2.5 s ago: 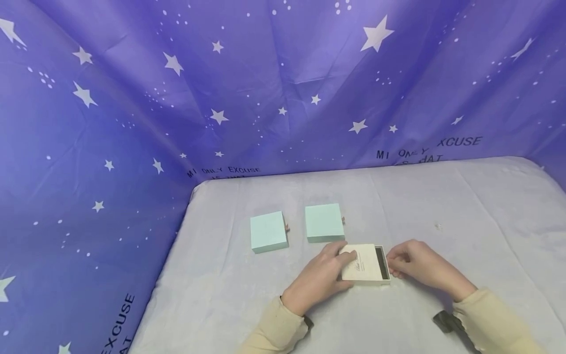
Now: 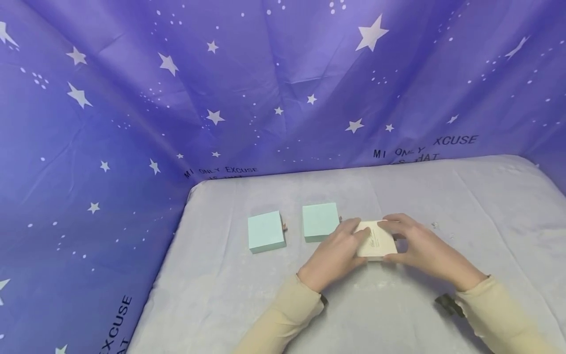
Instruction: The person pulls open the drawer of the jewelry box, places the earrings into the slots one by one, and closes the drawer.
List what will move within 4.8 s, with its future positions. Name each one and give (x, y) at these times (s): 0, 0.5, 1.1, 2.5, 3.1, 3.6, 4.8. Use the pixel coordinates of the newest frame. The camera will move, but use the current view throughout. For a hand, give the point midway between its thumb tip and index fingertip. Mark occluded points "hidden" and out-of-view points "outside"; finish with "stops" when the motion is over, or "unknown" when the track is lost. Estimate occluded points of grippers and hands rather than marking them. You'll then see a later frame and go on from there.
cream jewelry box: (375, 240) (384, 221) stops
mint green jewelry box: (320, 221) (320, 221) (320, 221) (320, 221) (323, 222) (323, 221) (327, 233)
left hand: (377, 247) (385, 227) (384, 227) (336, 223) (326, 225) (326, 226) (330, 238)
right hand: (389, 242) (397, 224) (395, 225) (349, 220) (337, 223) unknown

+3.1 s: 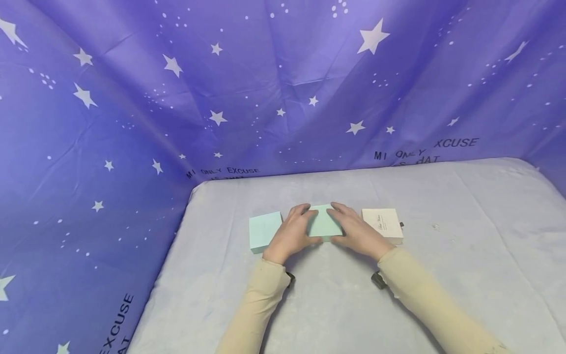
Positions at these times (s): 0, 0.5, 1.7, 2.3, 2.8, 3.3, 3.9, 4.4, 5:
mint green jewelry box: (324, 222) (324, 222) (328, 234) (342, 252) (346, 262) stops
left hand: (327, 226) (327, 227) (331, 239) (344, 255) (349, 266) stops

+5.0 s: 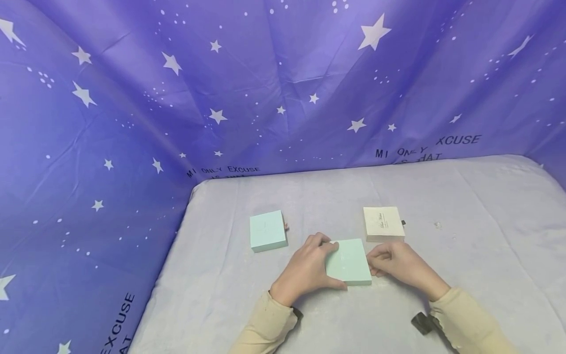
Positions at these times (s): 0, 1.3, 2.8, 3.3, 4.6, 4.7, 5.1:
right hand: (375, 264) (401, 265) (413, 249) (435, 216) (448, 223) stops

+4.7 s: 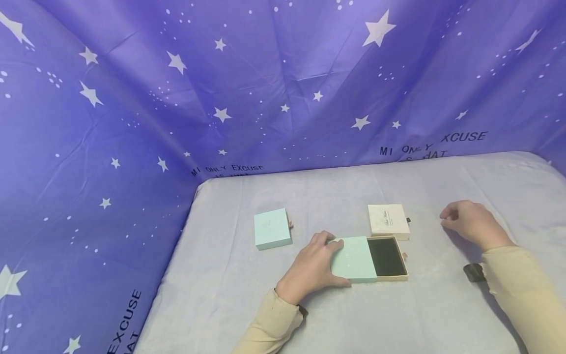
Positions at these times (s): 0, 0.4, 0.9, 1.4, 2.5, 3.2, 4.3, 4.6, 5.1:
small pearl earring: (443, 220) (443, 220) (444, 218) (440, 213) (415, 219) (396, 229) (387, 238) (386, 246) (382, 249)
right hand: (454, 221) (456, 220) (455, 217) (450, 213) (426, 221) (409, 232) (398, 242) (396, 248) (390, 251)

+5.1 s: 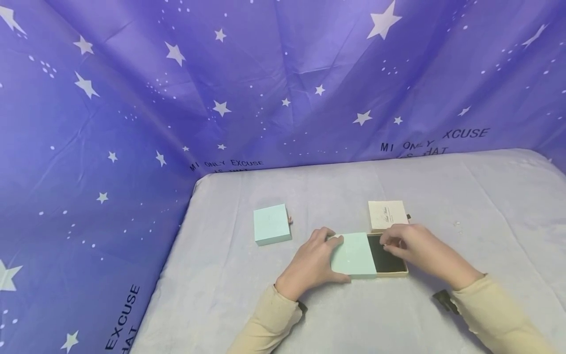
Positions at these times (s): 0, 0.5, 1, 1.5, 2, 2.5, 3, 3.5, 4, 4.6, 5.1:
right hand: (391, 248) (391, 254) (394, 255) (394, 258) (394, 254) (386, 250) (385, 252) (384, 252) (386, 251) (393, 242) (414, 232)

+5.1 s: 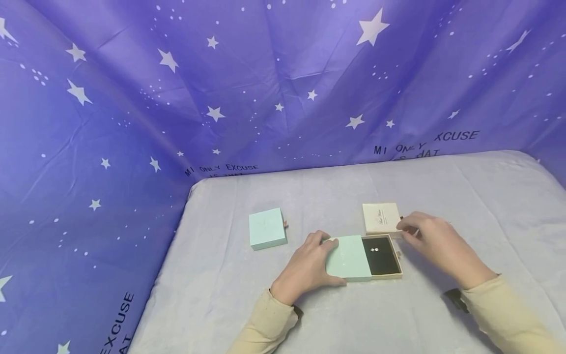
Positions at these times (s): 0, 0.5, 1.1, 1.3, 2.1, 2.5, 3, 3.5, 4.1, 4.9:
small pearl earring: hidden hidden hidden hidden (440, 223) (438, 217) (435, 212) (429, 215) (412, 222) (391, 240)
right hand: (407, 233) (427, 223) (445, 223) (449, 225) (450, 224) (449, 218) (444, 212) (438, 216) (423, 224) (399, 245)

